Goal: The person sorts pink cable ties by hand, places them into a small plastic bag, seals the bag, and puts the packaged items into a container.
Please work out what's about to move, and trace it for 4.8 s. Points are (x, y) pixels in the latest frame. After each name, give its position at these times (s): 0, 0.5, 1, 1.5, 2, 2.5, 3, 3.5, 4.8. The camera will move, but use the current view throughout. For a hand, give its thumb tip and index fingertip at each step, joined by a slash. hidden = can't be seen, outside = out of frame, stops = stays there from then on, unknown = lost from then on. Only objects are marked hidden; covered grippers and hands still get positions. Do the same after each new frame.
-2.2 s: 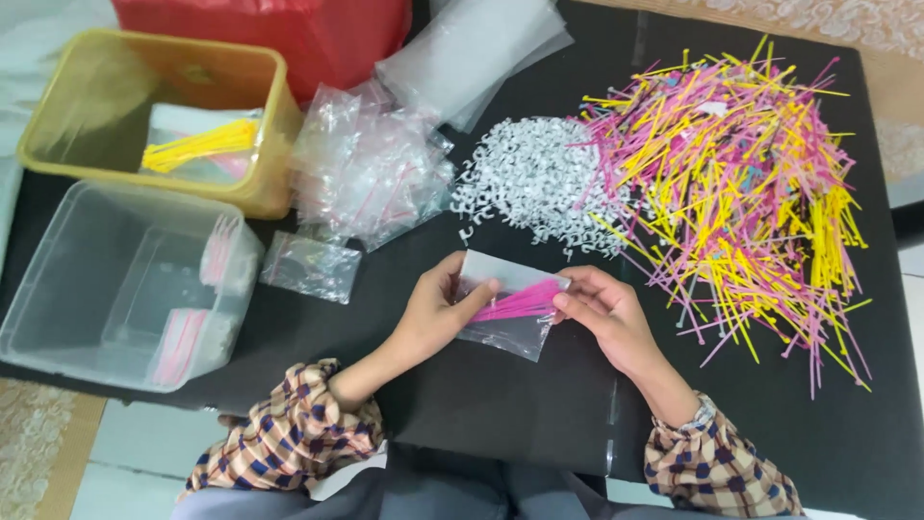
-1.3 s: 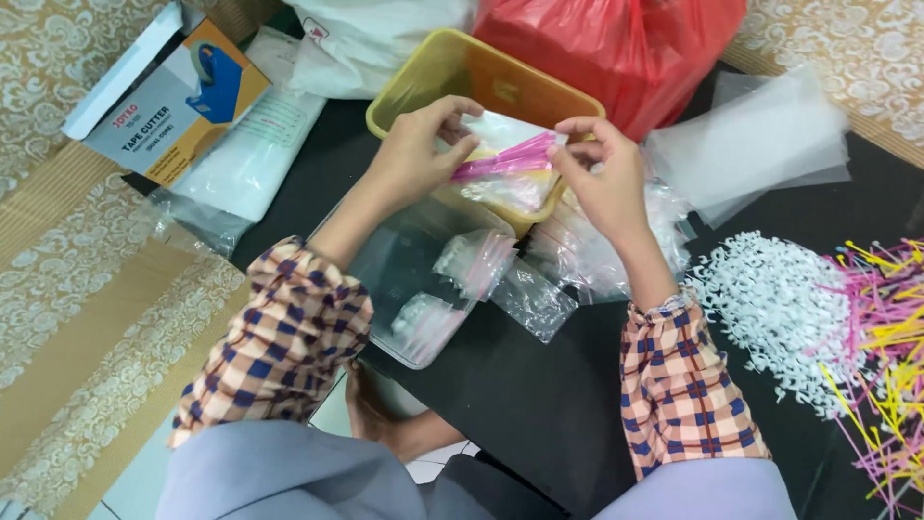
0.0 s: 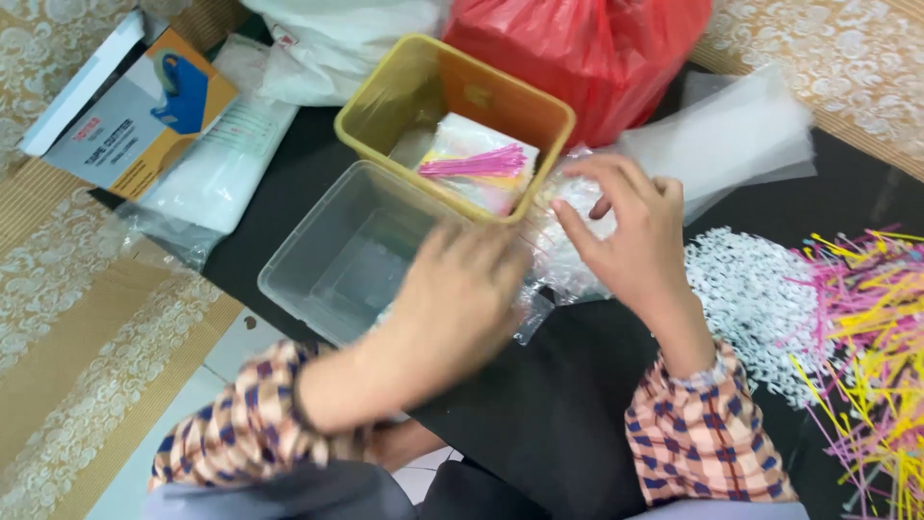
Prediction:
white cable clip: hidden hidden (782, 412) (761, 436) (738, 463) stops
white cable clip: hidden hidden hidden (731, 373) (715, 399) (738, 459) stops
white cable clip: hidden hidden hidden hidden (820, 402) (783, 388) (751, 431) (756, 441) (756, 441)
white cable clip: hidden hidden hidden hidden (680, 333) (680, 333) (691, 363) (702, 392) (688, 436)
left hand: (518, 302)/(529, 245) (651, 431)/(664, 378) (705, 385)/(713, 359) (716, 380)/(719, 366) (708, 394)/(709, 386) (727, 435)/(731, 428) (662, 336)/(673, 324) (696, 398)/(703, 386) (674, 343)/(680, 334)
right hand: (551, 204)/(561, 170) (676, 390)/(675, 372) (741, 403)/(751, 390) (723, 421)/(724, 416) (787, 402)/(788, 385) (757, 405)/(759, 381) (728, 434)/(727, 431) (782, 407)/(781, 396) (752, 415)/(755, 402)

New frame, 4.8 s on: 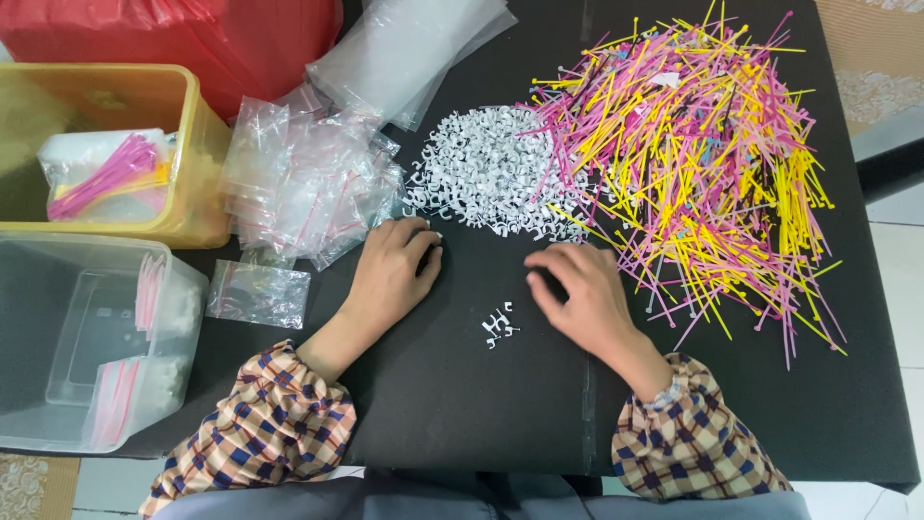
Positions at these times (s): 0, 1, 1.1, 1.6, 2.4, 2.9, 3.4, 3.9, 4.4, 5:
white cable clip: (436, 238) (480, 297) (491, 318) (491, 321) hidden hidden hidden hidden hidden hidden
white cable clip: hidden hidden hidden (444, 276) (495, 327) hidden hidden hidden hidden hidden
left hand: (437, 249)/(438, 238) (479, 308)/(486, 284) (490, 325)/(494, 306) (444, 287)/(446, 270) (498, 339)/(499, 322) (426, 238)/(426, 210) (421, 241)/(422, 224) (473, 314)/(483, 310) (422, 238)/(422, 203) (423, 235)/(426, 228)
right hand: (531, 275)/(527, 263) (545, 249)/(545, 246) (547, 249)/(545, 247) (544, 278)/(543, 272) (549, 255)/(554, 247) (510, 294)/(509, 293) (550, 262)/(545, 250) (563, 247)/(566, 247) (519, 307)/(510, 305) (562, 257)/(565, 248)

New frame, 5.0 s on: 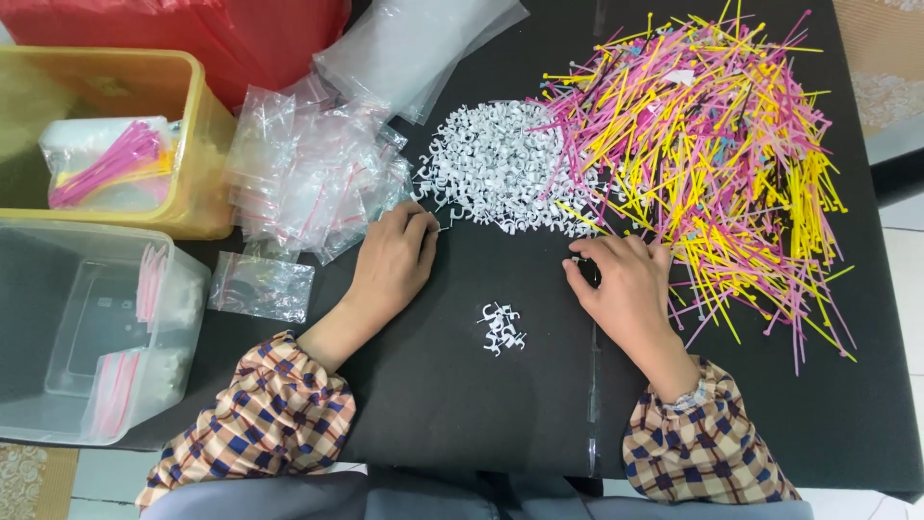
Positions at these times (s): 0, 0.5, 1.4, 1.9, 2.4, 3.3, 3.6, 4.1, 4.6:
white cable clip: (576, 260) (578, 269) (510, 316) hidden hidden hidden hidden hidden hidden
white cable clip: (439, 228) (471, 271) hidden hidden hidden hidden hidden hidden hidden
left hand: (430, 233)/(433, 225) (466, 276)/(465, 267) (431, 236)/(433, 218) (493, 327)/(495, 311) (502, 365)/(504, 298) (489, 351)/(489, 299) (449, 333)/(442, 281) (310, 256)/(287, 220) (306, 266)/(298, 246)
right hand: (571, 259)/(574, 249) (572, 265)/(575, 262) (514, 324)/(507, 311) (550, 262)/(561, 227) (554, 261)/(558, 245) (522, 349)/(508, 294) (496, 319)/(483, 271) (330, 224)/(315, 198) (321, 226)/(305, 196)

